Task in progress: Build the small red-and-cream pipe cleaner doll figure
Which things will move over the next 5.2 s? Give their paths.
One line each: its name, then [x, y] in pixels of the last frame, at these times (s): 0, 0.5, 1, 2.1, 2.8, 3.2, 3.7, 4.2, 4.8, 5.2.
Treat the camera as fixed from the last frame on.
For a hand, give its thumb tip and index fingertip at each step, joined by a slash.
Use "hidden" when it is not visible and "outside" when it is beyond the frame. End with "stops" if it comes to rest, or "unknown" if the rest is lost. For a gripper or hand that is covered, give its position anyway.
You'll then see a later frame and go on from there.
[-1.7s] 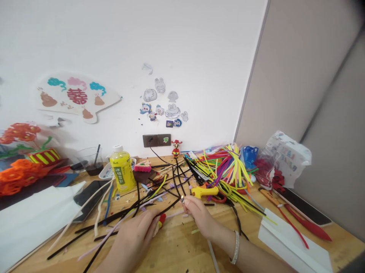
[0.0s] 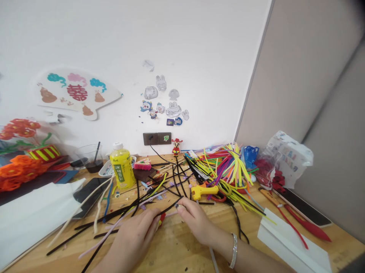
pale yellow lighter: [178, 206] [179, 213] [179, 218] [186, 200] [184, 202] [182, 203] [175, 232] [181, 232] stops
black pipe cleaner: [161, 212] [160, 211] [157, 208] [154, 206] [157, 207] [157, 207] [157, 207] [153, 204] [150, 200] [149, 199]
left hand: [158, 220]/[162, 215] [156, 219]/[160, 213] [152, 216]/[156, 212] [143, 218]/[152, 209] [147, 219]/[155, 211] [148, 218]/[154, 211] [149, 216]/[155, 211] [149, 212]/[152, 207] [144, 208]/[146, 204] [146, 206]/[145, 201]
right hand: [179, 207]/[179, 214] [174, 215]/[178, 220] [175, 225]/[178, 224] [183, 199]/[183, 209] [184, 200]/[188, 212] [182, 201]/[188, 213] [170, 247]/[174, 233] [215, 175]/[212, 177] [232, 176]/[230, 178] [221, 192]/[220, 189]

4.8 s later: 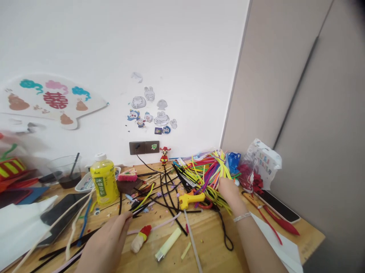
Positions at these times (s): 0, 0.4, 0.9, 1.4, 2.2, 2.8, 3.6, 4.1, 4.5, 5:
red-and-yellow handled scissors: [206, 203] [206, 203] [214, 193] [225, 171] [223, 172] [204, 186] [171, 212] [171, 212] [170, 210] [166, 213]
black pipe cleaner: [135, 215] [134, 214] [134, 213] [133, 213] [129, 213] [125, 219] [131, 215] [133, 216] [133, 216] [114, 239]
left hand: [128, 224]/[131, 219] [130, 221]/[130, 216] [128, 222]/[129, 215] [127, 222]/[129, 218] [124, 219]/[127, 216] [118, 215]/[121, 219] [127, 219]/[130, 224] [129, 221]/[132, 226] [129, 221]/[131, 226] [111, 217]/[115, 207]
right hand: [219, 183]/[217, 185] [209, 199]/[208, 197] [212, 180]/[210, 178] [225, 170]/[227, 163] [212, 179]/[211, 176] unknown

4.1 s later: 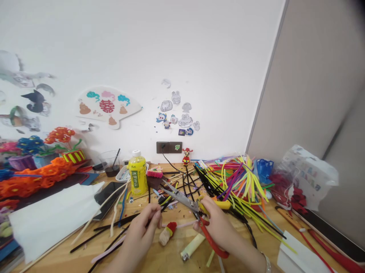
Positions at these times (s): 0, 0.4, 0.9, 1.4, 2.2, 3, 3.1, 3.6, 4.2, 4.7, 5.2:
red-and-yellow handled scissors: [197, 212] [196, 210] [192, 212] [187, 221] [186, 223] [187, 222] [187, 222] [187, 223] [195, 212] [209, 199] [210, 197]
black pipe cleaner: [162, 209] [162, 208] [148, 225] [111, 240] [113, 237] [114, 236] [114, 236] [113, 237] [155, 224] [139, 232] [139, 232]
left hand: [160, 212]/[161, 217] [160, 212]/[161, 217] [147, 205]/[149, 197] [161, 215]/[162, 216] [161, 215]/[163, 218] [161, 213]/[162, 218] [160, 214]/[162, 219] [160, 214]/[161, 220] [159, 211]/[159, 217] [167, 263]/outside unknown
right hand: [197, 223]/[198, 214] [197, 224]/[202, 219] [195, 224]/[203, 220] [198, 227]/[198, 222] [196, 226]/[198, 219] [197, 226]/[199, 220] [197, 226]/[199, 220] [196, 229]/[198, 221] [205, 217]/[206, 215] [212, 203]/[218, 205] [214, 201]/[219, 203]

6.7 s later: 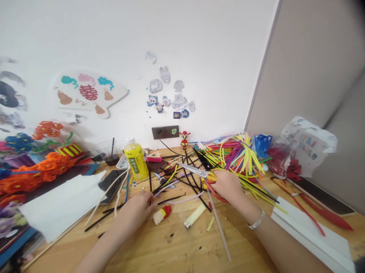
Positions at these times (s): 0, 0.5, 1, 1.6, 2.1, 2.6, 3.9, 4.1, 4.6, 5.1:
pale yellow lighter: [194, 216] [194, 216] [194, 216] [194, 216] [194, 216] [194, 216] [191, 197] [191, 197] [190, 195] [189, 195]
red-and-yellow handled scissors: [207, 175] [216, 169] [234, 173] [237, 177] stops
black pipe cleaner: [159, 203] [160, 199] [152, 190] [127, 193] [143, 187] [135, 199] [169, 196] [173, 198] stops
left hand: [159, 202]/[157, 206] [159, 201]/[159, 205] [153, 188]/[154, 187] [122, 178]/[119, 176] [138, 181]/[133, 184] [171, 209]/[175, 200] [164, 206]/[170, 199] [168, 207]/[172, 202] stops
right hand: [210, 178]/[215, 181] [219, 171]/[224, 174] [237, 171]/[240, 173] [205, 177]/[207, 179] [183, 212]/[184, 220] [185, 205]/[186, 210] [190, 193]/[196, 204] [191, 195]/[197, 204] [191, 194]/[197, 204] [189, 194]/[194, 204]

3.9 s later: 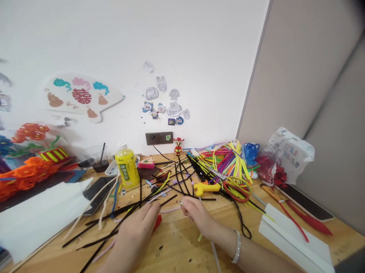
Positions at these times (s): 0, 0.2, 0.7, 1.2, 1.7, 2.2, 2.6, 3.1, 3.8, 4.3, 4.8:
pale yellow lighter: [182, 205] [183, 206] [182, 204] [181, 203] [180, 204] [181, 213] [180, 224] [173, 230] stops
red-and-yellow handled scissors: [228, 184] [228, 184] [228, 184] [228, 184] [228, 184] [228, 184] [228, 184] [226, 179] [191, 190] [183, 205] [183, 205]
black pipe cleaner: [161, 205] [164, 206] [164, 208] [164, 209] [164, 209] [163, 207] [161, 205] [160, 203] [146, 198] [149, 196] [150, 196]
left hand: [154, 215]/[161, 208] [159, 216]/[163, 211] [160, 217]/[163, 214] [161, 217]/[163, 213] [161, 218]/[164, 214] [158, 216]/[159, 216] [155, 215]/[158, 212] [154, 212]/[155, 210] [144, 199]/[146, 199] [145, 203]/[147, 198] [146, 204]/[149, 200]
right hand: [182, 201]/[187, 213] [183, 203]/[189, 213] [183, 203]/[189, 213] [181, 203]/[186, 213] [181, 204]/[186, 214] [177, 217]/[184, 219] [180, 222]/[182, 210] [231, 182]/[231, 176] [196, 201]/[190, 180] [187, 216]/[182, 195] [186, 217]/[181, 194]

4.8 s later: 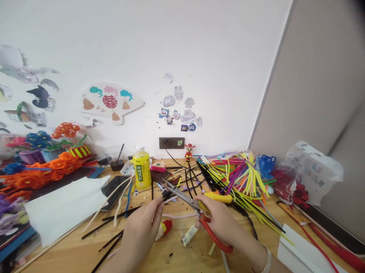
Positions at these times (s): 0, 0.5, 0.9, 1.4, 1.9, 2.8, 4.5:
red-and-yellow handled scissors: [200, 211] [199, 212] [190, 214] [187, 218] [187, 219] [188, 217] [221, 189]
black pipe cleaner: [165, 199] [164, 199] [161, 193] [162, 202] [162, 201] [161, 202] [121, 238]
left hand: [161, 206]/[163, 202] [162, 206]/[163, 204] [158, 201]/[160, 196] [161, 207]/[159, 213] [160, 210]/[158, 219] [160, 205]/[159, 211] [166, 236]/[166, 248]
right hand: [198, 225]/[193, 201] [196, 221]/[193, 206] [190, 226]/[193, 208] [190, 231]/[190, 208] [189, 231]/[191, 208] [190, 229]/[192, 208] [219, 192]/[227, 191]

